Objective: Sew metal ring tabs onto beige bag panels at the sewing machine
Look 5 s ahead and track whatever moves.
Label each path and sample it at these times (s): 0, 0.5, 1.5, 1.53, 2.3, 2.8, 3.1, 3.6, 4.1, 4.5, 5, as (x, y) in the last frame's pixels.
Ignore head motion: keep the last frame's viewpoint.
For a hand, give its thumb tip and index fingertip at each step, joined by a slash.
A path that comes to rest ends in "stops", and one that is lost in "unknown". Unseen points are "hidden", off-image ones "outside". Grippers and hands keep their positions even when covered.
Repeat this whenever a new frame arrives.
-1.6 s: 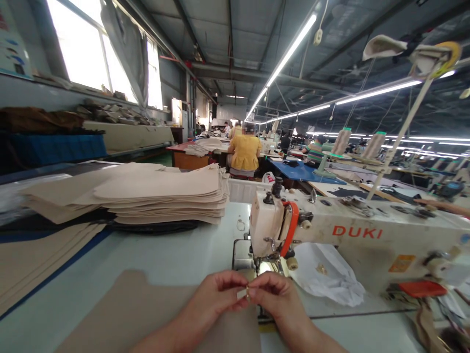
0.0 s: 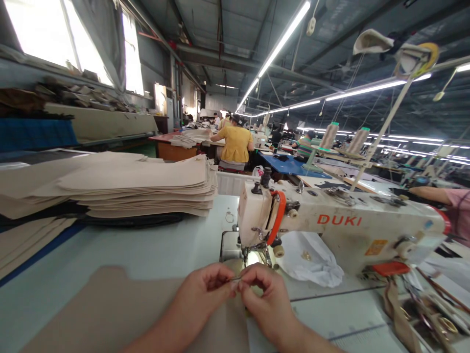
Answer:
beige bag panel: (140, 314) (140, 314) (140, 314) (140, 314) (124, 340) (129, 333) (133, 331) (134, 335) (141, 326) (144, 327) (146, 326)
small beige fabric tab: (237, 280) (233, 285) (235, 285) (237, 286) (239, 286) (238, 274) stops
left hand: (241, 287)/(235, 288) (238, 288)/(235, 292) (232, 290)/(237, 292) (231, 291)/(238, 291) (231, 298)/(237, 273) (232, 286)/(239, 288) (234, 281)/(237, 295) (235, 280)/(236, 295) (236, 281)/(238, 295) (233, 282)/(236, 295) (238, 280)/(236, 294)
right hand: (242, 287)/(242, 295) (241, 286)/(238, 290) (246, 290)/(239, 297) (248, 291)/(240, 297) (249, 289)/(248, 294) (244, 283)/(242, 288) (245, 283)/(243, 286) (250, 286)/(247, 292) (245, 289)/(246, 296) (249, 321)/(245, 317) (243, 317)/(242, 317)

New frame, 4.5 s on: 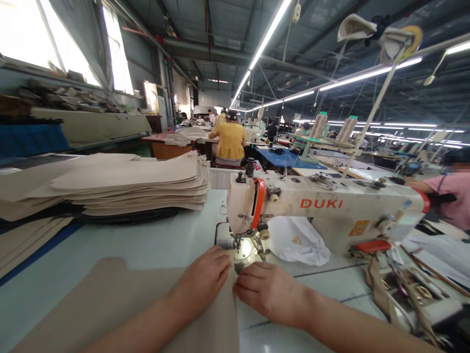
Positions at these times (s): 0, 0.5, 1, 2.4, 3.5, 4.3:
beige bag panel: (140, 306) (140, 306) (141, 306) (141, 307) (134, 313) (161, 281)
small beige fabric tab: (232, 257) (231, 258) (231, 259) (233, 257) (233, 257) (239, 248)
left hand: (225, 266)/(228, 278) (229, 265)/(228, 277) (229, 265)/(229, 277) (232, 265)/(231, 276) (229, 270)/(241, 266) (234, 255)/(245, 254)
right hand: (239, 298)/(236, 296) (234, 295)/(233, 296) (233, 298)/(231, 297) (233, 296)/(231, 298) (236, 280)/(235, 280) (240, 266)/(239, 265)

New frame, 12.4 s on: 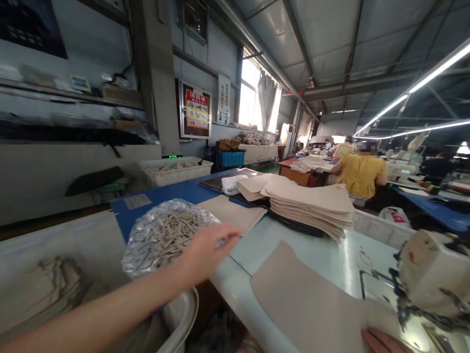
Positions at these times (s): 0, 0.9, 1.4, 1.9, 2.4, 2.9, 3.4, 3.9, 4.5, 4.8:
beige bag panel: hidden hidden hidden (310, 306) (325, 275) stops
small beige fabric tab: hidden hidden (199, 225) (213, 220) outside (422, 331) (418, 329) (415, 328) (418, 326) (420, 326)
left hand: (235, 243)/(239, 240) (197, 221)/(198, 228) (200, 221)/(197, 228) (217, 213)/(222, 218) outside (438, 345)/outside unknown

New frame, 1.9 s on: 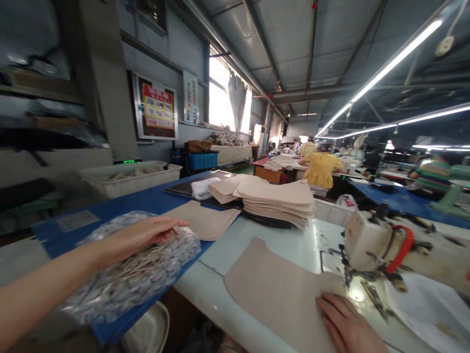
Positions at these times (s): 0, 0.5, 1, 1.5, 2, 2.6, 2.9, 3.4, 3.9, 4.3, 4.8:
beige bag panel: (281, 292) (289, 262) stops
small beige fabric tab: (178, 229) (358, 306) (357, 288) (355, 287) (353, 287) (355, 285) (356, 284) (358, 286) (361, 290) (346, 280) (345, 284)
small metal ring: hidden hidden hidden hidden hidden (362, 287) (361, 286) (365, 288) (355, 286) (353, 283) (350, 284)
left hand: (182, 221)/(189, 226) (356, 306)/(353, 317) (366, 295)/(357, 305) unknown
right hand: (326, 314)/(315, 299) (359, 308)/(352, 306) (440, 316)/(424, 312) (440, 311)/(434, 318) (444, 309)/(433, 309) (363, 289)/(359, 286) (365, 287)/(361, 288) (368, 290)/(362, 287) (362, 287)/(359, 285) (354, 284)/(352, 287) (351, 282)/(351, 286)

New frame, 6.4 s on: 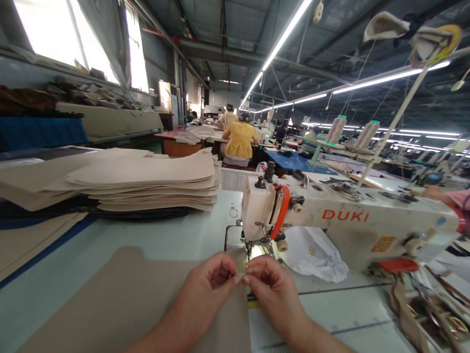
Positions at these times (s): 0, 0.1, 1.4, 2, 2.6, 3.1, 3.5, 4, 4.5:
beige bag panel: (147, 302) (147, 302) (137, 330) (129, 342) (137, 336) (142, 331) (141, 335) (144, 330) (149, 326)
small beige fabric tab: (239, 278) (240, 279) (247, 276) (239, 272) (244, 267) stops
small metal ring: (243, 275) (243, 275) (241, 276) (233, 271) hidden hidden hidden hidden hidden
left hand: (240, 278)/(233, 278) (239, 278)/(234, 279) (224, 284)/(237, 268) (227, 306)/(232, 266) (239, 278)/(241, 291) (239, 276)/(240, 289) (241, 276)/(241, 290) stops
right hand: (244, 279)/(247, 277) (244, 279)/(246, 277) (255, 281)/(251, 285) (247, 278)/(246, 281) (246, 277)/(247, 282) (254, 281)/(248, 285) (250, 286)/(247, 288) (250, 325)/(248, 325) (247, 318)/(243, 316)

